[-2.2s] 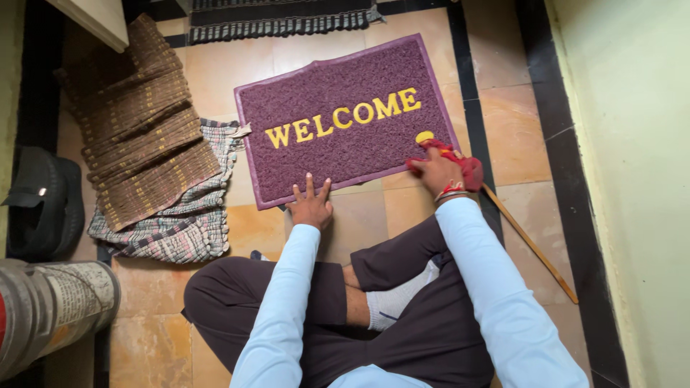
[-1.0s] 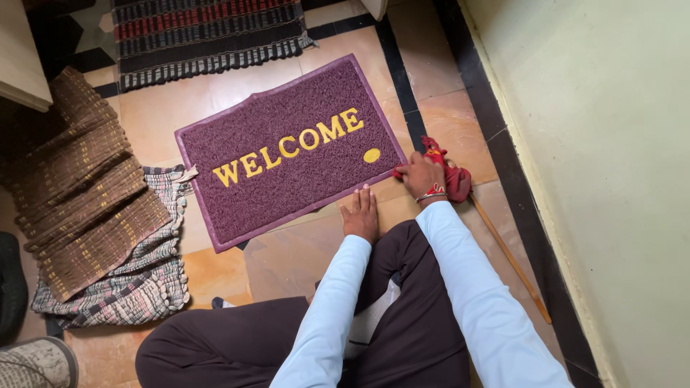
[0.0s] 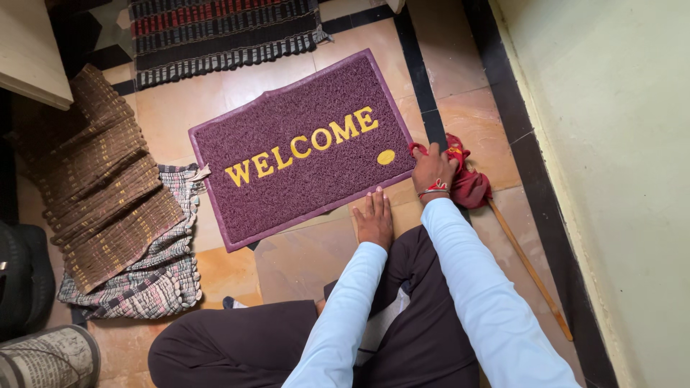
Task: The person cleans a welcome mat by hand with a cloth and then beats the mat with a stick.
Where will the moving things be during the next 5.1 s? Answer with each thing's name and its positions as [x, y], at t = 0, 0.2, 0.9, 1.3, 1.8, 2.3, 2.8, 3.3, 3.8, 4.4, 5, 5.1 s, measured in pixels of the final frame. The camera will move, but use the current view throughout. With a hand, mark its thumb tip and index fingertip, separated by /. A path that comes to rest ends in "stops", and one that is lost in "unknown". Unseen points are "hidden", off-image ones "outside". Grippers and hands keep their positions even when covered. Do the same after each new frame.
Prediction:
red cloth duster on a wooden stick: [470, 189] [470, 189] [464, 185] [456, 178] [456, 177] [455, 181] [449, 185] stops
purple welcome mat: [304, 148] [304, 148] [304, 148] [304, 148] [302, 148] [298, 154] [293, 160] stops
left hand: [386, 217]/[384, 195] [386, 217]/[385, 195] [390, 217]/[388, 195] [390, 215]/[387, 195] [390, 215]/[390, 191] [389, 219]/[388, 198] [386, 212]/[387, 188] [388, 208]/[387, 187] [383, 195]/[384, 184] [374, 185]/[380, 165] stops
right hand: [419, 158]/[416, 154] [418, 157]/[411, 149] [416, 148]/[407, 136] [408, 140]/[402, 124] [407, 140]/[401, 125] [405, 153]/[395, 136] [400, 153]/[395, 140] [398, 151]/[390, 132] [399, 146]/[391, 131] stops

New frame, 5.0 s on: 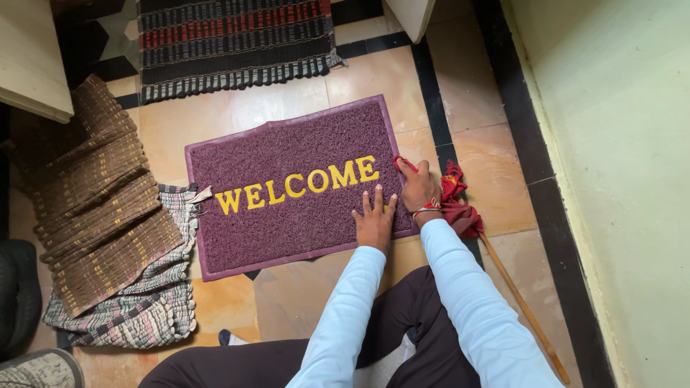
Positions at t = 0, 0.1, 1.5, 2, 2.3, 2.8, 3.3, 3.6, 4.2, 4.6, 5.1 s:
red cloth duster on a wooden stick: [463, 219] [463, 217] [456, 209] [453, 206] [451, 206] [452, 207] [452, 206] [450, 203] [449, 202] [449, 199] [449, 191]
right hand: [408, 178]/[400, 161] [408, 177]/[401, 160] [403, 163]/[399, 145] [400, 158]/[397, 142] [398, 161]/[395, 145] [399, 163]/[394, 146] [399, 160]/[393, 144] [397, 157]/[392, 141] [396, 156]/[393, 137] [396, 152]/[395, 135] [396, 140]/[395, 135]

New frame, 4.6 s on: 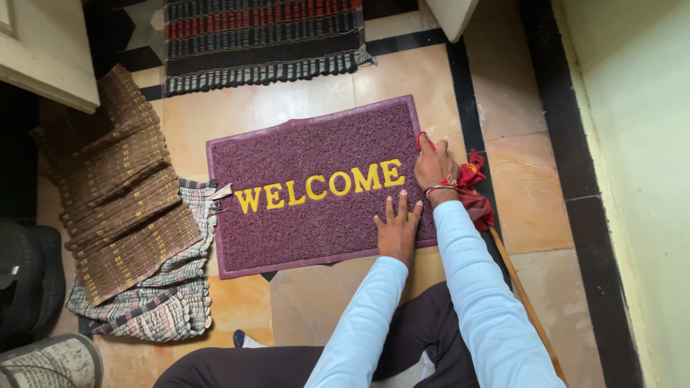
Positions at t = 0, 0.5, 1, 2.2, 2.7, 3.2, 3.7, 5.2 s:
red cloth duster on a wooden stick: [478, 207] [478, 198] [477, 191] [477, 173] [478, 155] [475, 153] [469, 151] [451, 137]
right hand: [422, 154]/[422, 135] [423, 142]/[423, 136] [418, 137]/[416, 128] [418, 123]/[415, 120] [419, 118]/[415, 116] [416, 106]/[413, 104] [413, 97]/[410, 95] [415, 121]/[409, 111]

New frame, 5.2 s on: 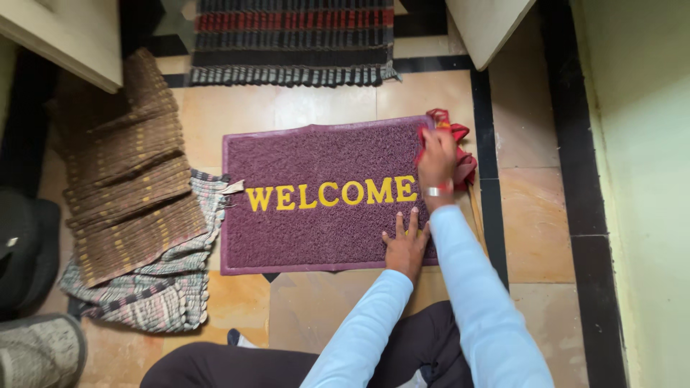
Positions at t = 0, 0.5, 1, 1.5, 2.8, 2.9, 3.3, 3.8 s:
red cloth duster on a wooden stick: [463, 164] [449, 176] [445, 196] [452, 184] [509, 163] outside [339, 189] [350, 216]
purple welcome mat: [332, 194] [340, 217] [316, 225] stops
left hand: [417, 242]/[427, 222] [430, 256]/[432, 240] [419, 280]/[424, 262] [315, 281]/[321, 262] [336, 308]/[338, 279] [329, 310]/[332, 278] [330, 296]/[328, 268] [331, 298]/[329, 268]
right hand: [430, 144]/[425, 134] [454, 192]/[454, 178] [435, 227]/[438, 213] [493, 259]/[505, 252] [494, 328]/[516, 302] [520, 345]/[549, 320] [443, 319]/[448, 293] [454, 320]/[453, 298]

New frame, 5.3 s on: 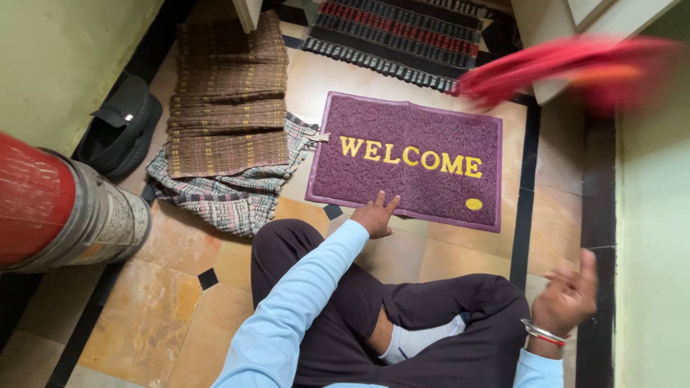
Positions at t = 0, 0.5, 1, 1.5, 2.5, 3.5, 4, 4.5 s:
red cloth duster on a wooden stick: [582, 70] [406, 125] [538, 115] [599, 96] [558, 46] [408, 171] [647, 86] outside
left hand: [392, 233]/[398, 196] [389, 230]/[393, 193] [387, 230]/[392, 194] [385, 232]/[391, 197] [387, 230]/[390, 196] [384, 225]/[384, 188] [427, 235]/[439, 199] [426, 220]/[422, 181]
right hand: [562, 266]/[566, 261] [492, 247]/[495, 234] [478, 248]/[482, 230] [496, 243]/[513, 226] [585, 264]/[604, 255] [528, 277]/[527, 258] [523, 288]/[536, 267] [538, 301]/[571, 289]

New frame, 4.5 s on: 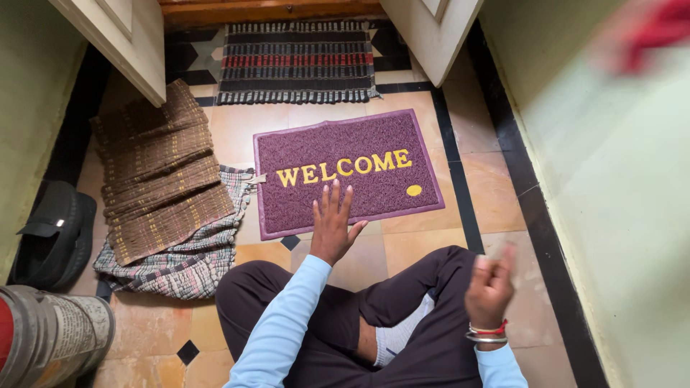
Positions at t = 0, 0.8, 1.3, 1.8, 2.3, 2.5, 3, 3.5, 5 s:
red cloth duster on a wooden stick: [647, 32] [366, 179] [548, 50] [617, 266] [514, 22] [518, 57] [580, 268] [434, 53] [363, 182]
left hand: [366, 222]/[349, 188] [360, 219]/[338, 187] [354, 218]/[328, 189] [351, 218]/[323, 191] [348, 216]/[320, 190] [345, 215]/[316, 190] [294, 199]/[271, 183] [228, 200]/[221, 194] [230, 201]/[225, 195]
right hand: [479, 263]/[502, 243] [466, 288]/[467, 264] [498, 289]/[507, 262] [544, 293]/[573, 272] [561, 304]/[574, 290] [501, 302]/[506, 276] [518, 295]/[545, 275] [523, 286]/[535, 265] [496, 289]/[489, 266]

